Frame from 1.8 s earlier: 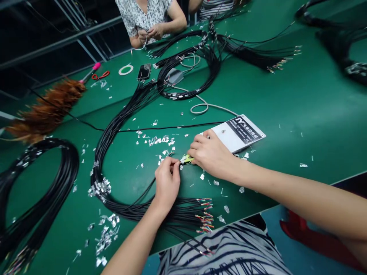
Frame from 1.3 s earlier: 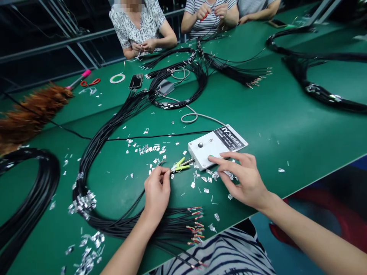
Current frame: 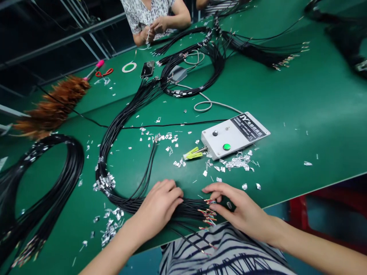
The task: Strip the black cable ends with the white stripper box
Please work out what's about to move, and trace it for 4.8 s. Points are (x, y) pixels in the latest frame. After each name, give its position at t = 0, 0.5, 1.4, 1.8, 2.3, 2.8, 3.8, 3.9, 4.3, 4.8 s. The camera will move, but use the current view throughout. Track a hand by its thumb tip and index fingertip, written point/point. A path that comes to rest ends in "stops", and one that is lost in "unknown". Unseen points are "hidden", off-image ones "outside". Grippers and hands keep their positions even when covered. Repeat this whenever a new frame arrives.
left hand: (181, 198)/(183, 202) (189, 191)/(194, 195) (189, 179)/(193, 186) (189, 179)/(190, 187) (187, 180)/(187, 189) (184, 179)/(185, 189) (179, 185)/(179, 195) (179, 185)/(179, 195) (195, 187)/(195, 183) (187, 180)/(187, 183)
right hand: (213, 203)/(204, 193) (213, 218)/(200, 221) (193, 177)/(190, 174) (187, 177)/(188, 179) (184, 179)/(184, 177) (182, 181)/(185, 183) (179, 182)/(181, 183) (179, 183)/(180, 185) (184, 183)/(189, 187) (193, 175)/(194, 182)

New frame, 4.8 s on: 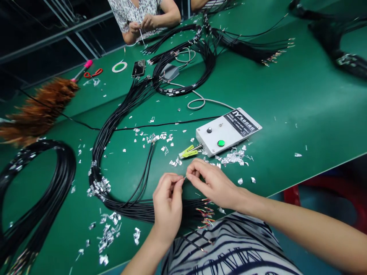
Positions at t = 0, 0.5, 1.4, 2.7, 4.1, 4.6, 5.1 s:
black cable: (143, 201) (144, 201) (143, 196) (136, 189) (145, 173) stops
black cable: hidden hidden hidden hidden (164, 172) (157, 195) (151, 203)
left hand: (183, 179)/(183, 182) (186, 180)/(187, 188) (179, 157)/(178, 161) (157, 157)/(159, 155) (167, 171)/(167, 166) (173, 184)/(179, 186) (190, 185)/(194, 178)
right hand: (188, 174)/(191, 180) (187, 177)/(193, 183) (194, 147)/(196, 153) (210, 210)/(199, 205) (205, 182)/(197, 183) (191, 176)/(188, 173) (184, 180)/(190, 182)

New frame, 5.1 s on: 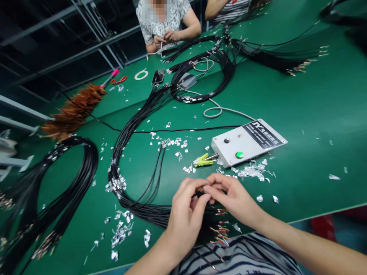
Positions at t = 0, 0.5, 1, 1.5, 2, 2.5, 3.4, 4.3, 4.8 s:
black cable: (166, 206) (162, 206) (160, 206) (161, 206) (161, 204) (157, 202) (163, 194) (151, 167) (98, 187)
left hand: (205, 194)/(210, 187) (198, 187)/(199, 192) (200, 180)/(195, 188) (201, 184)/(201, 187) (196, 184)/(197, 187) (193, 168)/(190, 171) (194, 163)/(191, 166) (153, 173)/(147, 157) (92, 176)/(83, 163)
right hand: (200, 189)/(205, 191) (197, 189)/(205, 193) (202, 188)/(200, 186) (199, 190)/(199, 192) (203, 184)/(200, 180) (205, 162)/(204, 157) (220, 155)/(217, 150) (216, 229)/(201, 226) (220, 227)/(202, 229)

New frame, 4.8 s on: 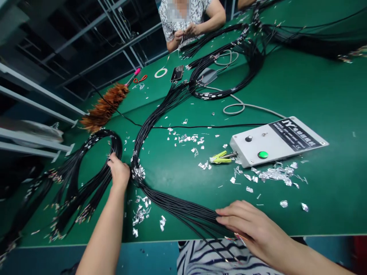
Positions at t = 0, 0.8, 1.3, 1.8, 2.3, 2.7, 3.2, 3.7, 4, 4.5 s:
black cable: (123, 172) (136, 154) stops
black cable: hidden (158, 195) (169, 188) (177, 191) (179, 192) (173, 191) stops
left hand: (119, 162)/(112, 151) (151, 192)/(157, 201) (217, 182)/(220, 183) (222, 178)/(226, 185) (227, 179)/(225, 189) (219, 178)/(215, 189) (218, 182)/(215, 192) (218, 179)/(220, 182) (215, 183)/(224, 185) (211, 174)/(214, 181)
right hand: (235, 224)/(216, 222) (236, 213)/(220, 210) (235, 182)/(224, 178) (237, 174)/(230, 171) (225, 176)/(223, 174) (216, 177)/(215, 178) (215, 179)/(215, 181) (219, 182)/(223, 186) (223, 179)/(223, 186) (220, 171)/(224, 175)

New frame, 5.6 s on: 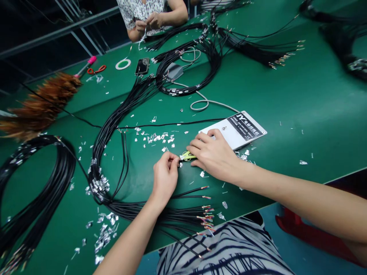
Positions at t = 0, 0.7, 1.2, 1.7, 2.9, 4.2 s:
black cable: (143, 202) (136, 205) (139, 187) (142, 171) stops
black cable: hidden hidden hidden (169, 202) (144, 207) (150, 207)
left hand: (179, 158)/(179, 163) (170, 161)/(169, 165) unknown
right hand: (194, 154)/(193, 152) (232, 160)/(224, 160) (210, 236)/(200, 237) (211, 199)/(204, 202) (201, 174)/(198, 171) (190, 181)/(191, 183)

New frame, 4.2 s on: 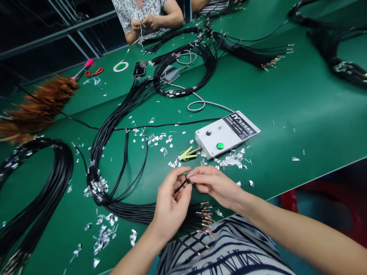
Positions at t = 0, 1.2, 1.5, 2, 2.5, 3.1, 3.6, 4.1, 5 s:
black cable: (149, 205) (141, 207) (142, 204) (145, 202) (143, 205) (144, 203) (135, 209) (103, 169) (91, 156)
left hand: (192, 183)/(191, 173) (175, 167)/(177, 172) (176, 161)/(174, 165) (179, 159)/(177, 164) (178, 159)/(177, 164) (179, 159)/(177, 164) (171, 160)/(169, 164) (97, 134)/(95, 132) (185, 189)/(189, 190)
right hand: (188, 179)/(189, 181) (190, 157)/(189, 154) (192, 149)/(194, 154) (194, 149)/(194, 153) (194, 149)/(193, 153) (232, 154)/(228, 159) (228, 161)/(223, 166) (204, 209)/(199, 209) (200, 208)/(197, 213)

